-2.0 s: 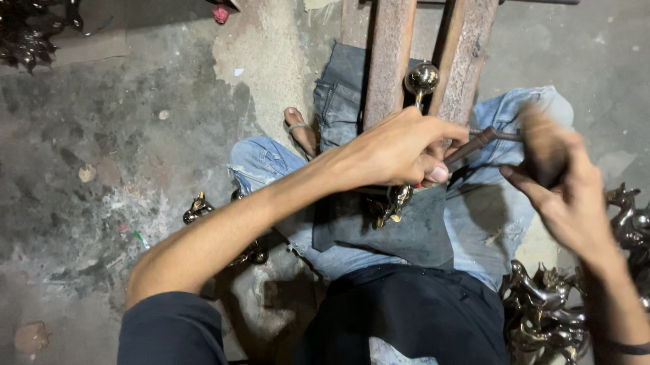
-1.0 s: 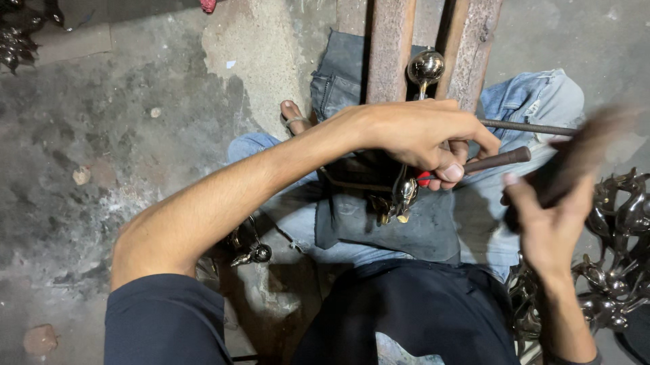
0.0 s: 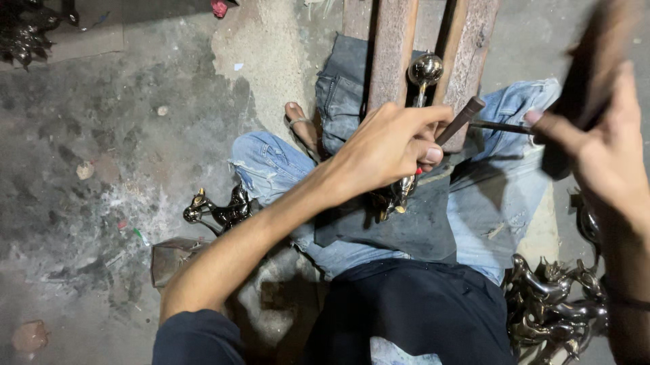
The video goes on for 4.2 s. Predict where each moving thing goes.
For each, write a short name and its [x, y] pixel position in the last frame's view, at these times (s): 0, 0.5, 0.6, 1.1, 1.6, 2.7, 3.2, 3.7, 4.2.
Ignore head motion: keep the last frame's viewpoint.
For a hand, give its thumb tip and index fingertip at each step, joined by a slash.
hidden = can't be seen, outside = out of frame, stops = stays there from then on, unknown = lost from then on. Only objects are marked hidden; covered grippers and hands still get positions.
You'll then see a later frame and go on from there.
wooden mallet stick: [587, 86] [523, 118] [576, 112] [615, 92] [502, 69] [574, 119] [542, 185] [561, 185] [578, 186]
metal chisel: [452, 129] [439, 126] [420, 102] [421, 119] [431, 115] [464, 141] [478, 161] [480, 166] [480, 160]
left hand: [431, 146]/[452, 115] [429, 143]/[437, 119] [430, 132]/[437, 109] [420, 139]/[420, 111] [426, 139]/[432, 106] [447, 159]/[472, 129] [449, 174]/[481, 163] [448, 176]/[477, 176] [450, 165]/[492, 151]
right hand: [529, 122]/[567, 75] [526, 151]/[533, 101] [542, 150]/[566, 107] [575, 99]/[600, 86] [491, 90]/[495, 33] [511, 156]/[547, 111] [501, 195]/[526, 169] [510, 190]/[561, 174] [524, 188]/[576, 156]

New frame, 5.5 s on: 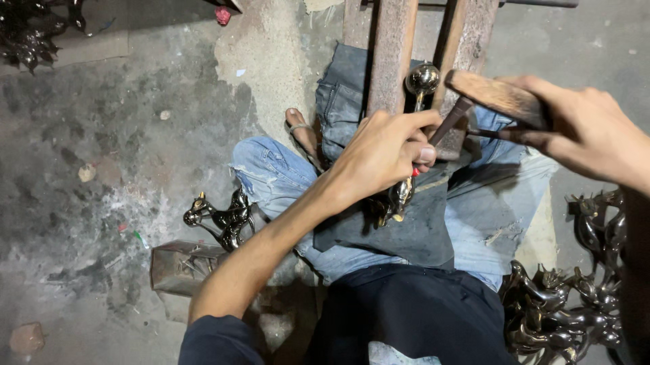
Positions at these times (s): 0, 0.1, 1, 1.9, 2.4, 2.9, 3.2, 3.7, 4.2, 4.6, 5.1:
wooden mallet stick: [508, 101] [521, 83] [493, 92] [501, 129] [435, 215] [449, 278] [445, 284] [450, 263] [505, 236] [499, 265] [499, 265]
metal chisel: [445, 127] [441, 125] [430, 124] [402, 120] [339, 198] [368, 194] [365, 201] [377, 194] [371, 215] [368, 218] [369, 210]
knotted beige rope: [430, 185] [430, 185] [430, 185] [430, 185] [419, 192] [409, 199] [402, 195] [413, 175] [419, 187] [421, 191] [415, 186]
left hand: [426, 146]/[441, 124] [427, 147]/[437, 123] [421, 149]/[426, 129] [400, 145]/[401, 127] [384, 205]/[365, 185] [385, 191]/[375, 187] [401, 198]/[376, 184] [409, 190]/[384, 170] [409, 194]/[382, 194] [413, 201]/[379, 205] [411, 199]/[376, 200]
right hand: [515, 128]/[518, 84] [520, 123]/[521, 88] [516, 108]/[505, 54] [486, 158]/[491, 110] [421, 195]/[441, 179] [419, 203]/[455, 190] [418, 193]/[459, 182] [447, 178]/[494, 166] [516, 215]/[547, 217] [438, 153]/[433, 148] [416, 114]/[416, 103]

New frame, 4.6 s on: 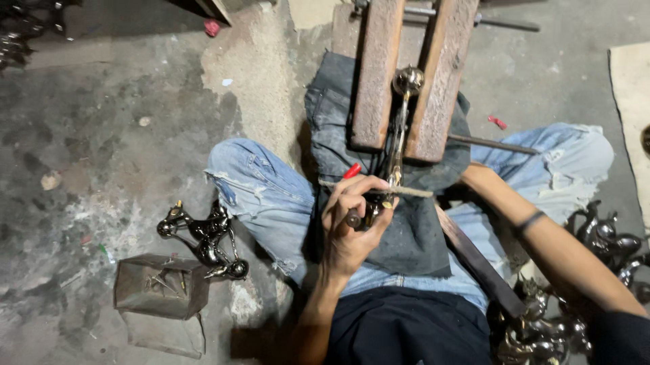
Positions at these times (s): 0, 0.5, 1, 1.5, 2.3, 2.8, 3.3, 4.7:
metal chisel: [353, 218] [354, 210] [362, 207] [365, 207] [374, 188] [366, 199] [349, 207] [357, 198]
knotted beige rope: [404, 191] [399, 186] [398, 178] [407, 176] [401, 164] [405, 182] [407, 196] [426, 207]
left hand: [396, 202]/[365, 205] [394, 200]/[361, 199] [394, 198]/[369, 194] [395, 198]/[371, 191] [403, 192]/[379, 174] [404, 199]/[378, 178] [392, 198]/[364, 197] [398, 197]/[368, 189]
right hand: [417, 167]/[412, 162] [396, 129]/[396, 119] [420, 99]/[417, 87] [415, 140]/[404, 124] [415, 143]/[401, 130] [410, 123]/[402, 108] [396, 123]/[389, 110] [481, 238]/[475, 222]

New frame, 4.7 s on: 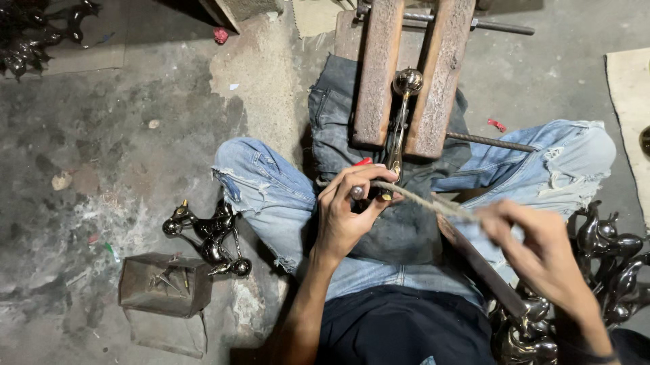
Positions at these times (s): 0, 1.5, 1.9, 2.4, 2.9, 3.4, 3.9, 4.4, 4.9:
wooden mallet stick: [481, 266] [481, 266] [476, 240] [602, 203] [563, 62] [532, 61] [474, 70] [481, 87] [453, 94]
metal chisel: [359, 195] [313, 167] [382, 140] [413, 137] [421, 139] [406, 131] [408, 136] [407, 147] [399, 151]
knotted beige rope: [427, 204] [387, 181] stops
left hand: [399, 194]/[370, 186] [356, 171]/[334, 160] [386, 160]/[392, 132] [412, 158]/[429, 135] [415, 161]/[431, 143] [401, 148]/[414, 135] [404, 153]/[418, 141] [404, 163]/[416, 152] [399, 162]/[406, 154]
right hand: [482, 237]/[476, 222] [477, 209]/[484, 197] [479, 245]/[492, 238] [620, 171]/[618, 171] [545, 113]/[551, 110] [536, 115]/[555, 59] [512, 105]/[508, 53] [507, 112]/[519, 105] [489, 89]/[479, 70]

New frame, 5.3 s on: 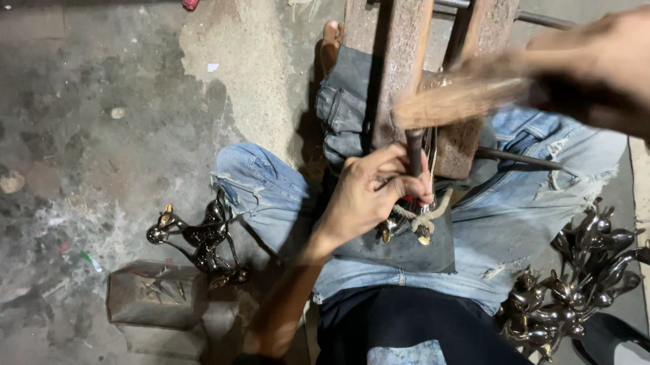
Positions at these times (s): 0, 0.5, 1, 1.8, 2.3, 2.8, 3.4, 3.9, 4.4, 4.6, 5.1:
wooden mallet stick: [482, 96] [436, 87] [419, 74] [470, 92] [539, 92] [593, 65] [591, 99] [589, 125] [584, 130] [583, 126] [525, 154]
metal chisel: [415, 160] [387, 160] [383, 163] [405, 159] [450, 160] [462, 171] [455, 178] [453, 174] [450, 167] [453, 164] [449, 182]
left hand: [421, 179]/[424, 170] [408, 177]/[399, 165] [406, 180]/[395, 168] [419, 177]/[412, 174] [438, 179]/[454, 163] [438, 183]/[458, 179] [437, 189]/[455, 186] [439, 191]/[457, 182] [434, 182]/[458, 167] [438, 184]/[461, 163] [434, 185]/[458, 177]
right hand: [524, 107]/[487, 73] [479, 84]/[454, 64] [473, 93]/[422, 63] [497, 101]/[449, 40] [530, 143]/[533, 100] [545, 114]/[548, 95] [543, 148]/[543, 132] [541, 149]/[539, 135] [538, 147]/[532, 134] [534, 148]/[522, 137] [553, 148]/[540, 134]

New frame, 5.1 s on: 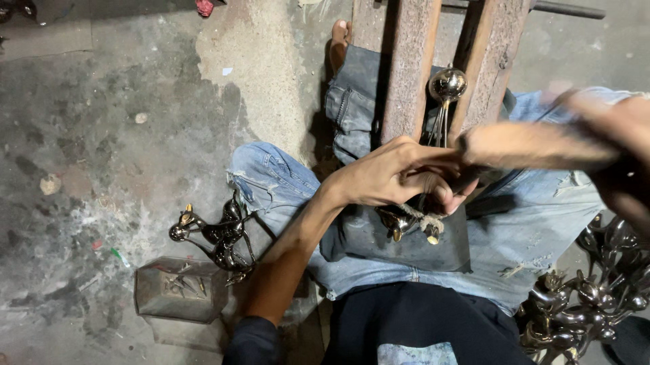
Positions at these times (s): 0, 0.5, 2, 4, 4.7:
wooden mallet stick: [548, 148] [604, 140] [613, 66] [471, 18] [501, 100]
metal chisel: [462, 179] [475, 154] [445, 156] [414, 149] [436, 151]
left hand: [446, 184]/[472, 175] [462, 178]/[474, 171] [438, 176]/[449, 170] [433, 165]/[423, 162] [445, 165]/[438, 160]
right hand: [579, 141]/[565, 126] [575, 184]/[557, 172] [554, 95]/[557, 79] [484, 97]/[453, 35] [538, 112]/[496, 64]

